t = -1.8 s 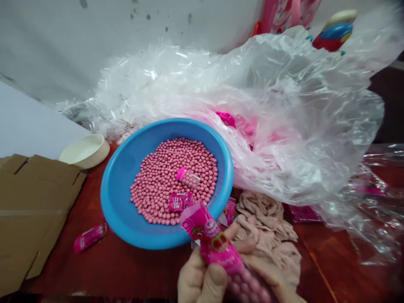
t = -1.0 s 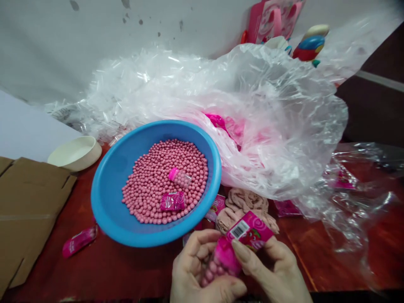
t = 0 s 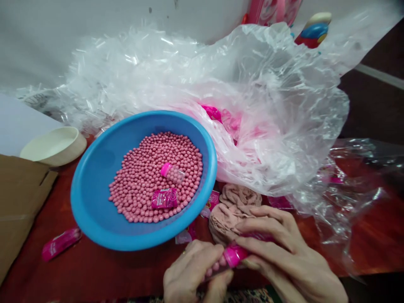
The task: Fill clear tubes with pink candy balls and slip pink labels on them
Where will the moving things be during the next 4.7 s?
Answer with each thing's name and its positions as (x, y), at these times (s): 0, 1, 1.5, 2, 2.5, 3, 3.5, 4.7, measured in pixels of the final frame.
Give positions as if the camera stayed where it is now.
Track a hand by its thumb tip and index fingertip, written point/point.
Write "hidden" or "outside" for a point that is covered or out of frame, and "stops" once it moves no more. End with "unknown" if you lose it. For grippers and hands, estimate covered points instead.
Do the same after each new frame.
clear tube of pink candy with pink cap: (220, 263) (217, 257) (218, 262) (217, 251) (214, 243) (213, 241) (212, 236) hidden
pink printed label sleeve: (256, 242) (242, 231) (228, 221) (220, 220) (218, 217) (216, 212) (214, 209) (212, 202)
left hand: (222, 265)/(228, 251) (224, 257)/(228, 250) (214, 252)/(220, 241) (215, 244)/(219, 233) (212, 239)/(216, 230) (211, 235)/(214, 226) (211, 228)/(213, 222) (206, 223)/(210, 220)
right hand: (247, 255)/(237, 244) (248, 246)/(237, 237) (246, 257)/(230, 241) (228, 234)/(223, 235) (227, 227)/(222, 233) (228, 227)/(221, 218) (226, 227)/(217, 217) (212, 224)/(207, 226)

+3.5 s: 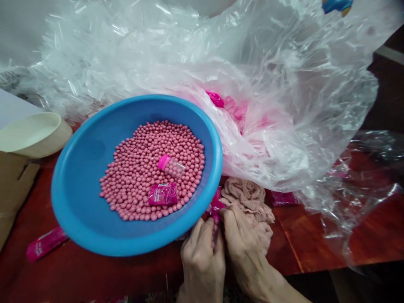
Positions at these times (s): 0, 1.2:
pink printed label sleeve: (217, 205) (215, 198)
right hand: (231, 224)/(219, 214) (215, 221)/(209, 223)

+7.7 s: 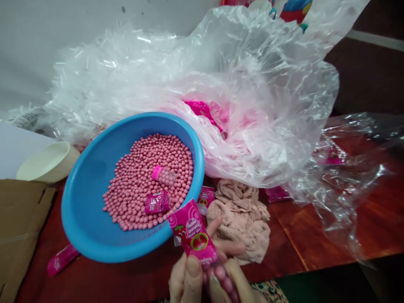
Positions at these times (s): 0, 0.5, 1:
clear tube of pink candy with pink cap: hidden (224, 266) (271, 243)
pink printed label sleeve: hidden (196, 224) (267, 204)

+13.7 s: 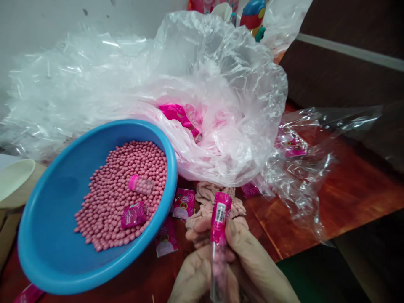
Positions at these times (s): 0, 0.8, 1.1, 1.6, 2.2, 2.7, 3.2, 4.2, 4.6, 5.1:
clear tube of pink candy with pink cap: (218, 263) (210, 238) (207, 235) (204, 231) (204, 229) (196, 222) (197, 225) (195, 230) (203, 233) (204, 243)
pink printed label sleeve: (220, 217) (200, 207) (201, 203) (199, 201) (193, 206) (186, 202) (188, 202) (191, 207) (205, 205) (208, 217)
left hand: (214, 251)/(234, 253) (215, 238)/(205, 232) (211, 233)/(205, 232) (214, 232)/(202, 232) (213, 227)/(202, 235) (205, 217)/(195, 227) (204, 219)/(195, 227) (201, 222)/(194, 231) (213, 232)/(203, 234) (211, 233)/(213, 249)
right hand: (220, 219)/(200, 227) (227, 240)/(212, 218) (225, 223)/(210, 218) (228, 240)/(207, 214) (213, 226)/(204, 220) (204, 212)/(198, 206) (200, 216)/(203, 221) (205, 229)/(201, 228) (199, 215)/(199, 212) (190, 231)/(193, 227)

